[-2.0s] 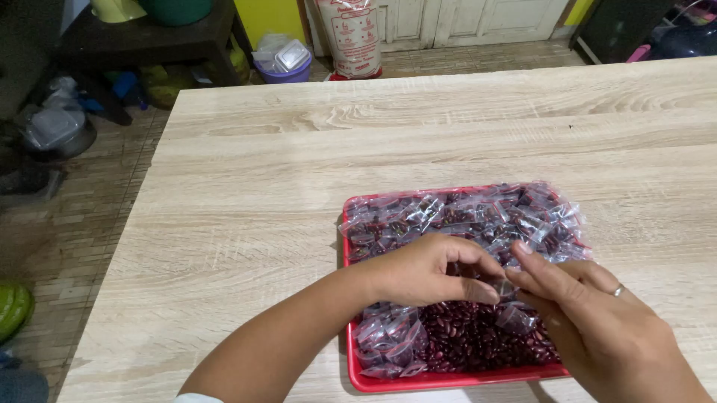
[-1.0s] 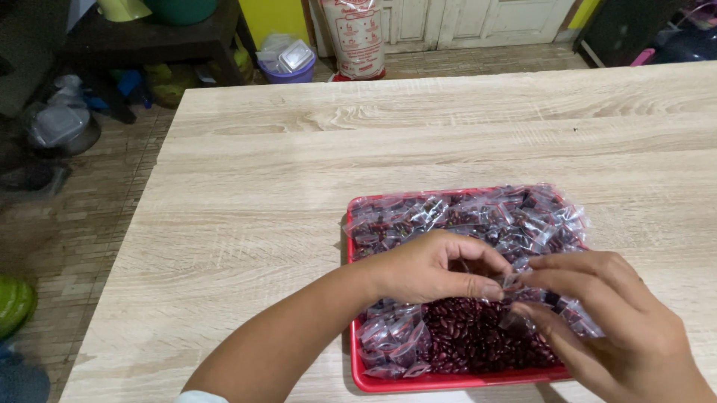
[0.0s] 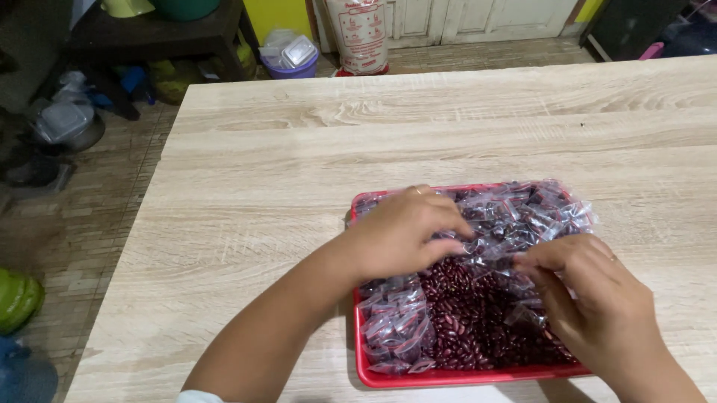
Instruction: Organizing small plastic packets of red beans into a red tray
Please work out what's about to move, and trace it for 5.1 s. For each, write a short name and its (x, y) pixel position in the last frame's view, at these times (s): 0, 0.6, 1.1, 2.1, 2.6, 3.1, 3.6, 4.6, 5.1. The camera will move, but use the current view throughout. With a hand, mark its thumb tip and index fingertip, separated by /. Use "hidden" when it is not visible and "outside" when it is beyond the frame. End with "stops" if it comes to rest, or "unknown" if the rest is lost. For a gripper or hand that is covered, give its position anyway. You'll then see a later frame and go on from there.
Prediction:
small clear packet of red beans: (513, 269) (449, 265) (431, 259) hidden hidden hidden hidden hidden hidden
small clear packet of red beans: hidden hidden hidden (487, 212) (502, 252) (496, 248) (505, 246) (517, 277) (446, 270)
left hand: (463, 249)/(472, 238) (416, 242)/(422, 243) (412, 244)/(421, 249) (438, 268)/(434, 253) (494, 270)/(505, 245) (499, 264)/(512, 226) (498, 248)/(503, 214) (513, 278)/(518, 284) (487, 220)/(497, 204)
right hand: (530, 269)/(523, 263) (460, 268)/(457, 269) (440, 264)/(436, 261) (483, 228)/(481, 197) (506, 281)/(507, 238) (509, 268)/(522, 251) (512, 255)/(518, 237) (531, 286)/(522, 279) (465, 275)/(451, 272)

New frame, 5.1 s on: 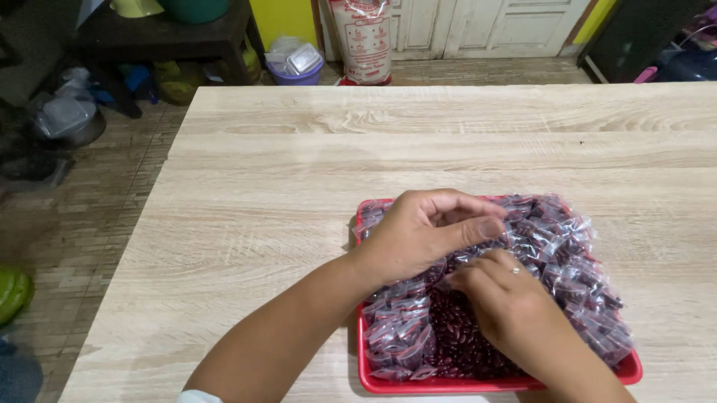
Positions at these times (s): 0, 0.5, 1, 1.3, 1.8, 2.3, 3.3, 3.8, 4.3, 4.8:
small clear packet of red beans: (450, 279) (432, 286) hidden hidden hidden hidden hidden hidden hidden hidden
small clear packet of red beans: hidden hidden (504, 239) (512, 254) (531, 301) (514, 260) (522, 293) (521, 297) (505, 289) (509, 291)
left hand: (494, 230)/(504, 216) (497, 234)/(505, 219) (489, 227)/(495, 215) (490, 245)/(497, 221) (508, 312)/(528, 298) (503, 273)/(515, 257) (507, 305)/(518, 284) (505, 308)/(524, 288) (492, 232)/(501, 223) (496, 292)/(513, 291)
right hand: (469, 285)/(455, 281) (435, 291)/(432, 282) (498, 244)/(507, 232) (530, 263)/(520, 254) (539, 321)/(536, 281) (470, 330)/(473, 322) (546, 310)/(530, 271) (543, 307)/(523, 301) (525, 291)/(516, 287) (527, 303)/(515, 287)

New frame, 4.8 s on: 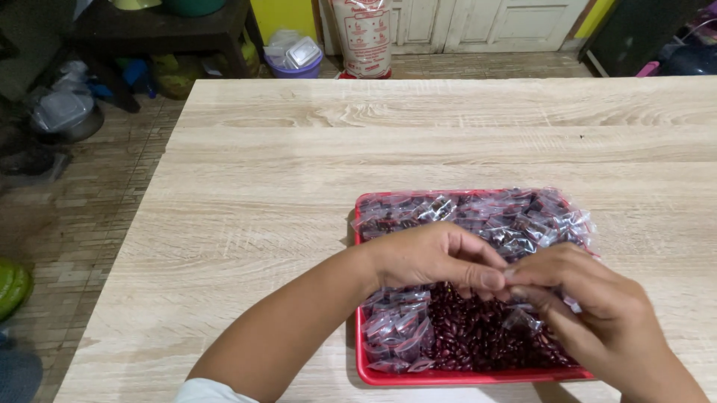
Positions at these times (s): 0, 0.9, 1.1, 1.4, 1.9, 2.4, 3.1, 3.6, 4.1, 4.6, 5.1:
small clear packet of red beans: (506, 283) (473, 279) (438, 284) (426, 274) (426, 272) hidden hidden hidden hidden hidden hidden
small clear packet of red beans: hidden hidden hidden hidden hidden (516, 254) (502, 263) (520, 287) (514, 289) (514, 283) (456, 299)
left hand: (494, 285)/(511, 284) (490, 227)/(498, 214) (484, 214)/(491, 202) (491, 224)/(498, 212) (490, 227)/(496, 214) (488, 260)/(498, 235) (500, 293)/(512, 250) (501, 294)/(522, 286) (499, 294)/(519, 278) (498, 282)/(513, 273) (489, 236)/(499, 231)
right hand: (524, 295)/(512, 279) (504, 285)/(478, 278) (456, 293)/(440, 284) (440, 298)/(429, 291) (528, 257)/(531, 234) (530, 267)/(529, 237) (520, 274)/(504, 259) (527, 315)/(540, 278) (532, 300)/(514, 291) (532, 296)/(514, 281) (477, 299)/(466, 300)

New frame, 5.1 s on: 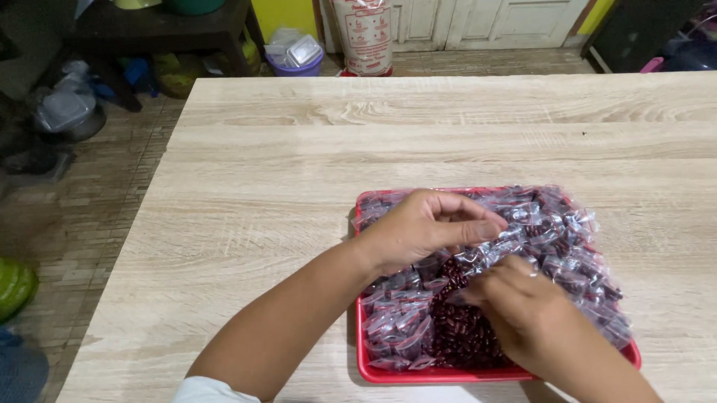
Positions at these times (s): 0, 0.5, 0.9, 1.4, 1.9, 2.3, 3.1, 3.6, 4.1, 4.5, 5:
small clear packet of red beans: (457, 297) (433, 290) (437, 281) hidden hidden hidden hidden hidden hidden hidden hidden
small clear packet of red beans: hidden hidden (508, 271) (506, 265) (522, 271) (518, 304) (519, 284) (443, 306) (433, 296) (433, 296) hidden
small clear packet of red beans: hidden hidden hidden hidden hidden hidden hidden hidden hidden (494, 277) (516, 315)
left hand: (491, 233)/(500, 228) (493, 236)/(502, 229) (491, 233)/(498, 222) (495, 270)/(503, 249) (501, 280)/(522, 264) (497, 300)/(525, 294) (505, 277)/(525, 256) (485, 214)/(495, 206) (486, 217)/(492, 204) (494, 229)/(499, 218) (499, 313)/(525, 298)
right hand: (479, 296)/(467, 298) (441, 297)/(442, 303) (504, 283)/(505, 262) (530, 276)/(520, 274) (526, 289)/(538, 270) (549, 302)/(541, 292) (536, 302)/(523, 292) (456, 309)/(444, 314) (476, 291)/(472, 288) (497, 279)/(492, 268) (525, 319)/(507, 307)

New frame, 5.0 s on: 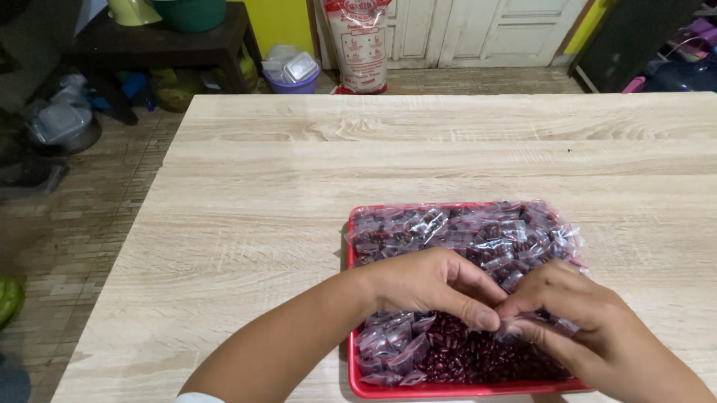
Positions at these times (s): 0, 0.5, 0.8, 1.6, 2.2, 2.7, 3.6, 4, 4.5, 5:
small clear packet of red beans: (505, 328) (510, 306) (492, 256) (504, 284) (504, 290) (508, 296) (423, 333) stops
left hand: (489, 326)/(514, 311) (492, 311)/(514, 293) (482, 274)/(497, 249) (495, 300)/(506, 276) (496, 308)/(509, 285) (496, 304)/(515, 286) (481, 240)/(493, 235) (480, 237)/(491, 233) (479, 252)/(487, 243) (477, 275)/(486, 258)
right hand: (514, 331)/(497, 320) (515, 334)/(518, 302) (481, 334)/(475, 310) (531, 300)/(517, 271) (534, 305)/(511, 272) (533, 307)/(513, 305) (432, 346)/(436, 346) (480, 288)/(488, 283) (475, 294)/(474, 283) (495, 293)/(488, 286)

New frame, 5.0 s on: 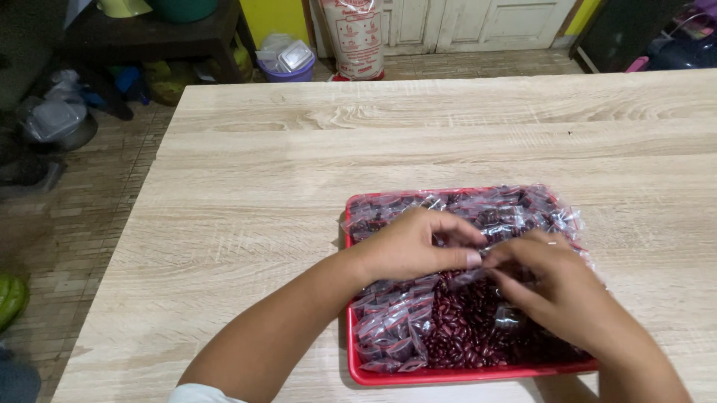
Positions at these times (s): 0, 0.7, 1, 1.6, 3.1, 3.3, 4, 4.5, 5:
small clear packet of red beans: (485, 263) (498, 291) (494, 303) (477, 261) (491, 283) (493, 285) (502, 290) (437, 320) (427, 345)
left hand: (475, 261)/(484, 243) (482, 317)/(508, 292) (486, 329)/(503, 310) (472, 281)/(485, 250) (484, 306)/(500, 280) (480, 306)/(501, 278) (477, 304)/(499, 277) (450, 285)/(460, 274) (450, 278)/(461, 272)
right hand: (494, 278)/(487, 271) (512, 321)/(516, 294) (497, 325)/(496, 307) (471, 295)/(459, 292) (499, 297)/(492, 286) (509, 298)/(499, 291) (525, 283)/(514, 282) (446, 325)/(437, 320) (427, 340)/(432, 342)

